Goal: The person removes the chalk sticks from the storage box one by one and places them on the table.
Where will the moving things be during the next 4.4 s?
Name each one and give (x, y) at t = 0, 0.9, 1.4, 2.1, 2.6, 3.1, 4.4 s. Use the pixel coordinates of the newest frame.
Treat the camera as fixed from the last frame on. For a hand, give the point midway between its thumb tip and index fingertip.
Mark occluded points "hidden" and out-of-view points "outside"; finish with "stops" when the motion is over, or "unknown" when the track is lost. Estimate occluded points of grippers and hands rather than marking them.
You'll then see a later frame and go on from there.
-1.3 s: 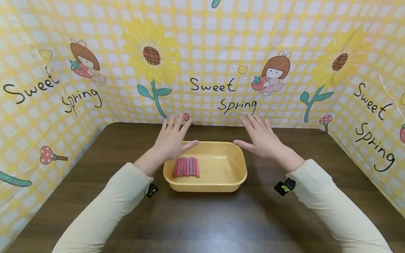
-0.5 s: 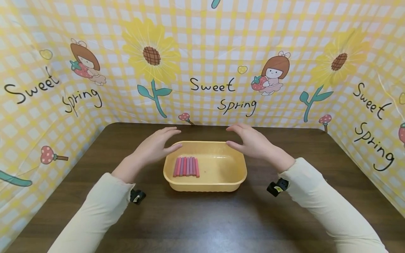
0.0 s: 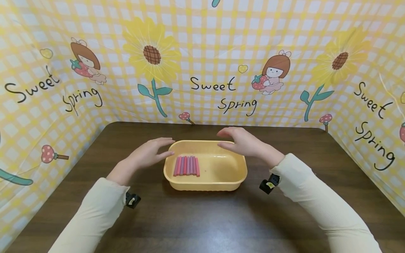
right hand: (211, 140) (198, 142) (194, 146) (192, 154) (194, 161) (192, 164) (194, 161)

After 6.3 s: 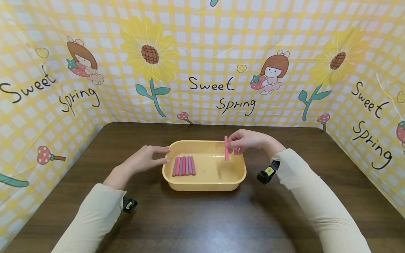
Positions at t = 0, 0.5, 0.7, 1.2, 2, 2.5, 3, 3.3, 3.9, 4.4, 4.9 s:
coral pink chalk stick: (227, 148) (238, 148) (243, 149) (253, 151) (258, 164) (257, 167) stops
right hand: (219, 148) (231, 148) (236, 149) (246, 151) (252, 164) (251, 166) (250, 166) (250, 166) (250, 166) (250, 162) (244, 152)

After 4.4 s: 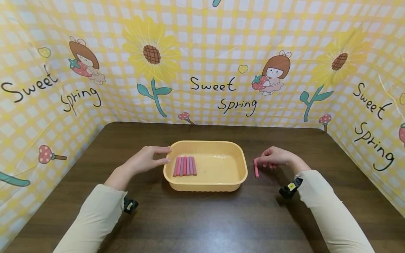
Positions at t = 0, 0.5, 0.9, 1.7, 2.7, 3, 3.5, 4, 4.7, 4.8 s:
right hand: (252, 163) (245, 152) (233, 149) (211, 149) (195, 150) (194, 153) (192, 158) (190, 163) stops

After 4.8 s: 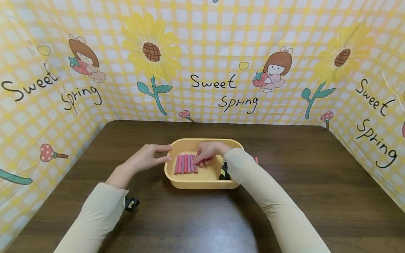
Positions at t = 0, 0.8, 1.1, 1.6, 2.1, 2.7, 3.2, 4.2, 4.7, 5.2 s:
dusty pink chalk stick: (196, 164) (197, 162) (199, 154) (206, 146) (212, 145) (220, 145) (228, 146) (248, 146) (255, 150) (262, 158)
right hand: (190, 163) (192, 160) (194, 154) (200, 148) (206, 147) (214, 147) (221, 147) (241, 148) (248, 151) (254, 158)

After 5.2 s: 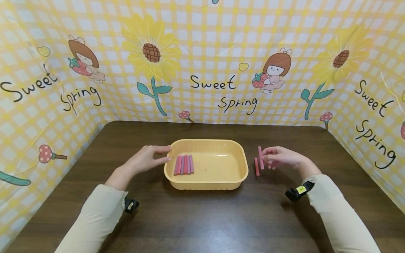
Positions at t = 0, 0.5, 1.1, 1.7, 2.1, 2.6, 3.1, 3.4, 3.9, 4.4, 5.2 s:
dusty pink chalk stick: (261, 158) (262, 162) (261, 165) stops
right hand: (254, 159) (255, 163) (254, 166) (254, 166) (255, 165) (253, 159) (244, 151) (237, 148) (226, 146) (215, 145) (201, 146)

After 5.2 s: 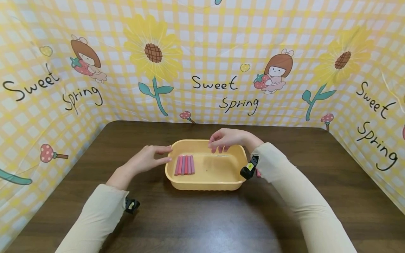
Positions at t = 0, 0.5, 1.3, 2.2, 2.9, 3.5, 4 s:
lilac chalk stick: (192, 164) (192, 164) (192, 164) (192, 165) (194, 164) (196, 160) (202, 153)
right hand: (203, 147) (195, 150) (189, 160) (187, 163) (188, 163) (190, 158) (197, 152)

